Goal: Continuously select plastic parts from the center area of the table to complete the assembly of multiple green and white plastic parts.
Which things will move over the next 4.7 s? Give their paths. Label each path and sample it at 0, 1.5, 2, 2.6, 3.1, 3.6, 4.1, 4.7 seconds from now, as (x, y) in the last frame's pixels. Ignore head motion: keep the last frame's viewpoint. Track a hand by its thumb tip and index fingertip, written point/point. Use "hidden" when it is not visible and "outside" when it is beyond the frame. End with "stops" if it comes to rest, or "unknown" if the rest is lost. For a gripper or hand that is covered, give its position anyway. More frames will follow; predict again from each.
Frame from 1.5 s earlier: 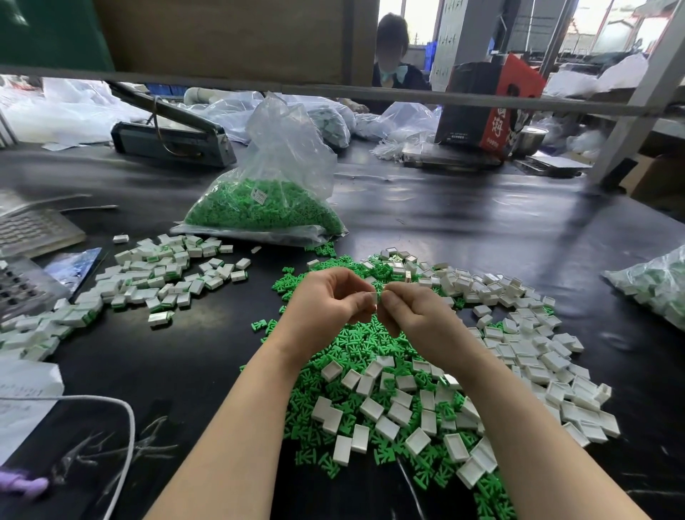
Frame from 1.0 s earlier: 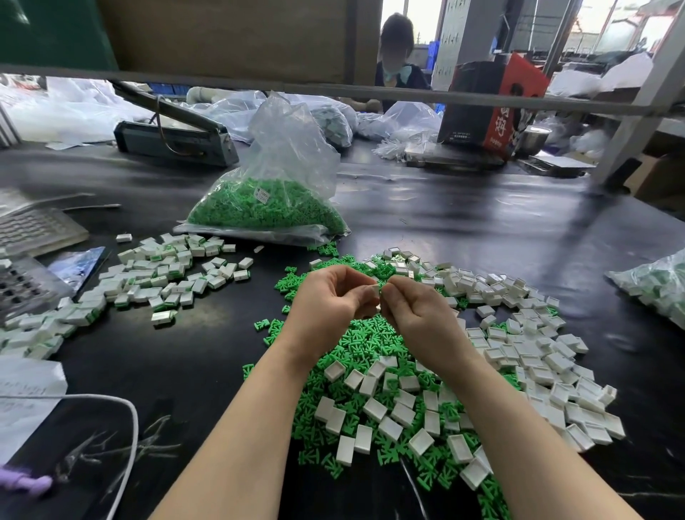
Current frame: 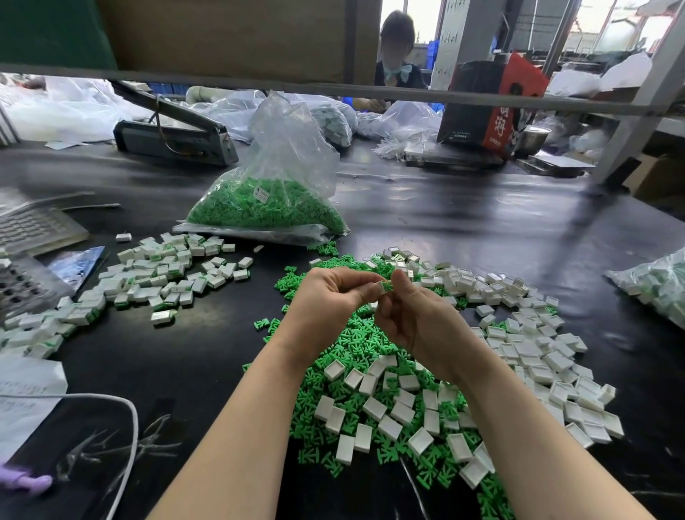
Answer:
white plastic housing: (381, 287) (375, 298) (372, 303) (372, 303) (371, 304) (370, 302) (382, 288) (383, 287)
green plastic clip: (387, 286) (378, 292) hidden hidden hidden (373, 298) (386, 287) (386, 287)
left hand: (380, 288)/(386, 279) (377, 300)/(369, 315) (371, 302)/(363, 317) (371, 308)/(367, 324) (371, 313)/(364, 328) (370, 302)/(377, 300) (379, 286)/(388, 280) (380, 289)/(388, 283)
right hand: (393, 274)/(378, 304) (376, 300)/(380, 322) (371, 305)/(377, 328) (372, 311)/(385, 334) (368, 316)/(379, 339) (374, 294)/(384, 325) (392, 264)/(366, 301) (392, 266)/(363, 298)

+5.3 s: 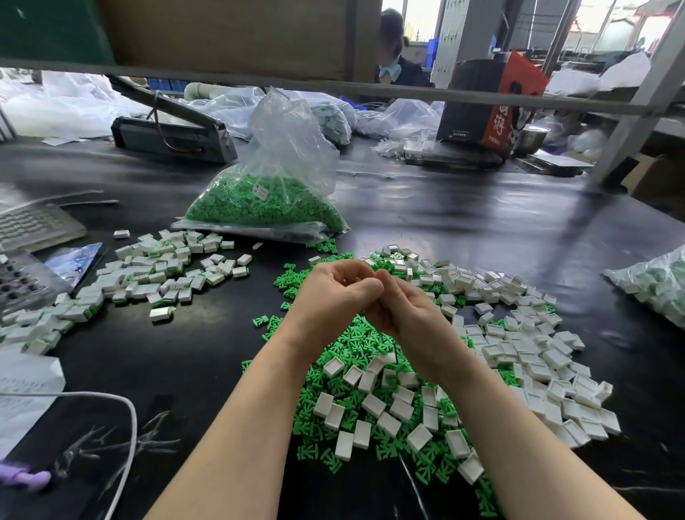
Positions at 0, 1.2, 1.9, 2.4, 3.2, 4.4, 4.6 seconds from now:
left hand: (376, 288)/(382, 295) (375, 287)/(379, 294) (373, 292)/(381, 297) (377, 289)/(387, 295) (375, 290)/(383, 296) (376, 278)/(380, 301) (371, 273)/(384, 291)
right hand: (377, 273)/(351, 294) (375, 277)/(348, 284) (378, 271)/(349, 313) (375, 270)/(353, 294) (377, 272)/(350, 291) (379, 286)/(367, 269) (373, 284)/(365, 272)

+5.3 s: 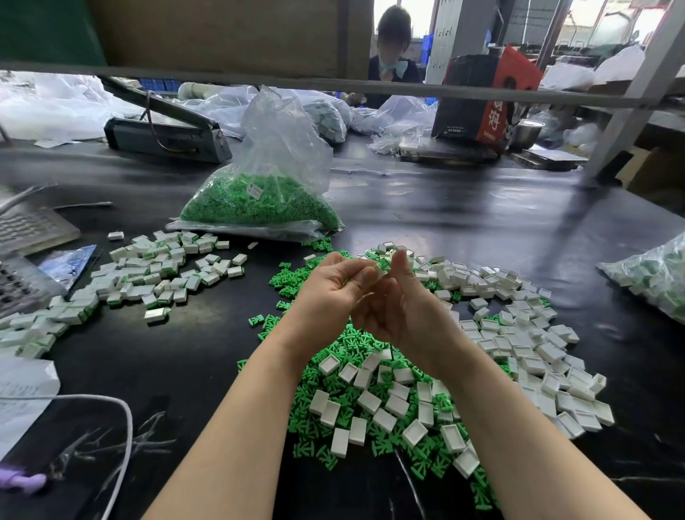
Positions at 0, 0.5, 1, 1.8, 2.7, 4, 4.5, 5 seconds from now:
white plastic housing: hidden (349, 280) hidden hidden hidden hidden (368, 291) hidden
left hand: (376, 269)/(387, 273) (385, 272)/(402, 269) (377, 277)/(391, 274) (377, 283)/(397, 281) (379, 279)/(402, 278) (382, 279)/(397, 285) (375, 283)/(377, 299) (353, 266)/(369, 265)
right hand: (395, 252)/(343, 294) (390, 253)/(345, 275) (374, 259)/(336, 268) (375, 266)/(340, 286) (377, 272)/(360, 296) (371, 270)/(344, 286) (376, 261)/(357, 303) (385, 260)/(368, 305)

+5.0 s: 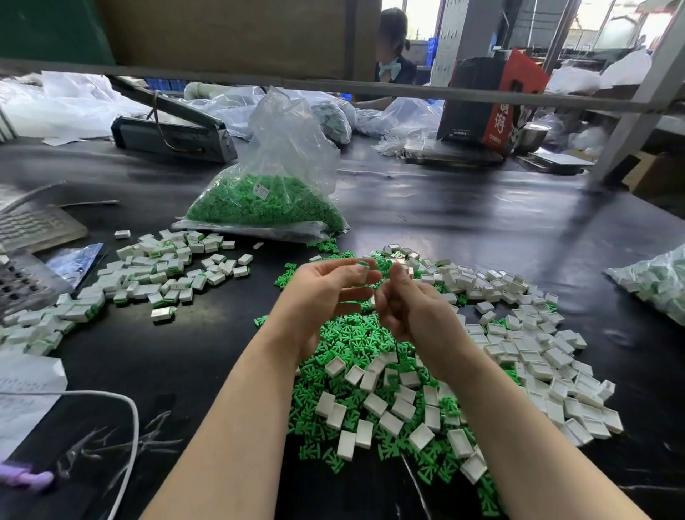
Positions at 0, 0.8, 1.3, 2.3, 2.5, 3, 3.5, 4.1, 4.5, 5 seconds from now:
white plastic housing: (374, 301) (374, 301) (374, 301) (371, 309) (372, 311) (370, 279) (359, 268) (350, 267) (354, 265) (372, 267)
green plastic clip: hidden hidden hidden hidden hidden hidden hidden (370, 335) (388, 273) (385, 265)
left hand: (360, 268)/(376, 267) (179, 287)/(210, 266) (311, 263)/(330, 266) (343, 283)/(355, 286) (347, 291)/(356, 291) (379, 284)/(374, 279) (367, 269)/(363, 262) (359, 269)/(354, 264) (361, 266)/(358, 261) (374, 272)/(376, 262)
right hand: (392, 262)/(375, 307) (419, 301)/(415, 299) (387, 312)/(366, 287) (370, 309)/(367, 302) (369, 312)/(369, 303) (380, 288)/(378, 279) (371, 329)/(360, 314) (366, 334)/(365, 331) (391, 282)/(385, 269) (391, 270)/(390, 261)

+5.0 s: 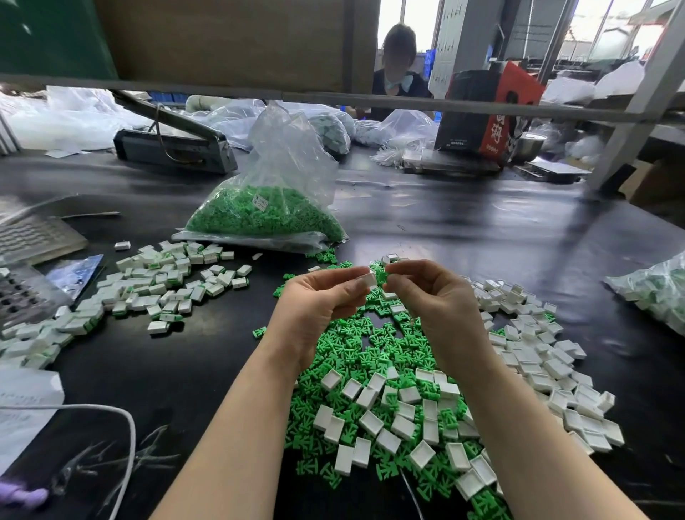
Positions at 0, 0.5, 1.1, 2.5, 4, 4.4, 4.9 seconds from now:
white plastic housing: (369, 279) (371, 280) (373, 299) (370, 323) (371, 316) (380, 305) (380, 306)
green plastic clip: (382, 277) (380, 278) (379, 295) (374, 323) (374, 315) (386, 301) (383, 302)
left hand: (371, 284)/(374, 274) (370, 286)/(369, 277) (372, 300)/(375, 293) (371, 324)/(368, 336) (370, 318)/(380, 316) (382, 305)/(388, 312) (378, 305)/(388, 306)
right hand: (388, 281)/(387, 272) (384, 283)/(386, 276) (382, 299)/(384, 327) (373, 329)/(385, 349) (373, 316)/(381, 345) (387, 292)/(363, 325) (385, 290)/(366, 318)

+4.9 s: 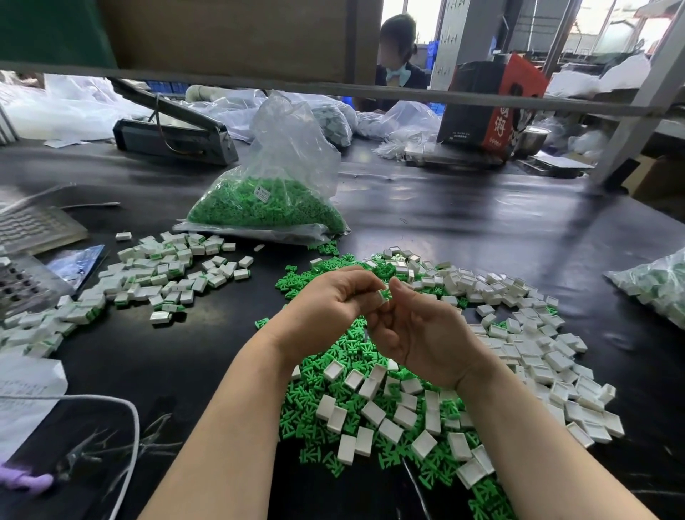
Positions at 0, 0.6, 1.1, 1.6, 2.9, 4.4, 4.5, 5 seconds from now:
white plastic housing: (383, 297) (382, 296) (383, 299) (381, 299) (372, 288) (372, 307) (372, 307) (372, 296)
green plastic clip: (386, 294) (386, 292) (386, 294) (385, 294) (378, 287) (375, 305) (375, 305) (377, 293)
left hand: (381, 297)/(392, 298) (380, 296)/(391, 298) (379, 300)/(391, 299) (379, 299)/(388, 304) (369, 287)/(367, 289) (369, 304)/(370, 319) (368, 303)/(371, 318) (368, 297)/(375, 295)
right hand: (388, 282)/(369, 309) (385, 279)/(366, 309) (387, 282)/(371, 315) (385, 279)/(369, 314) (380, 288)/(387, 287) (371, 306)/(377, 328) (371, 305)/(377, 328) (382, 288)/(380, 324)

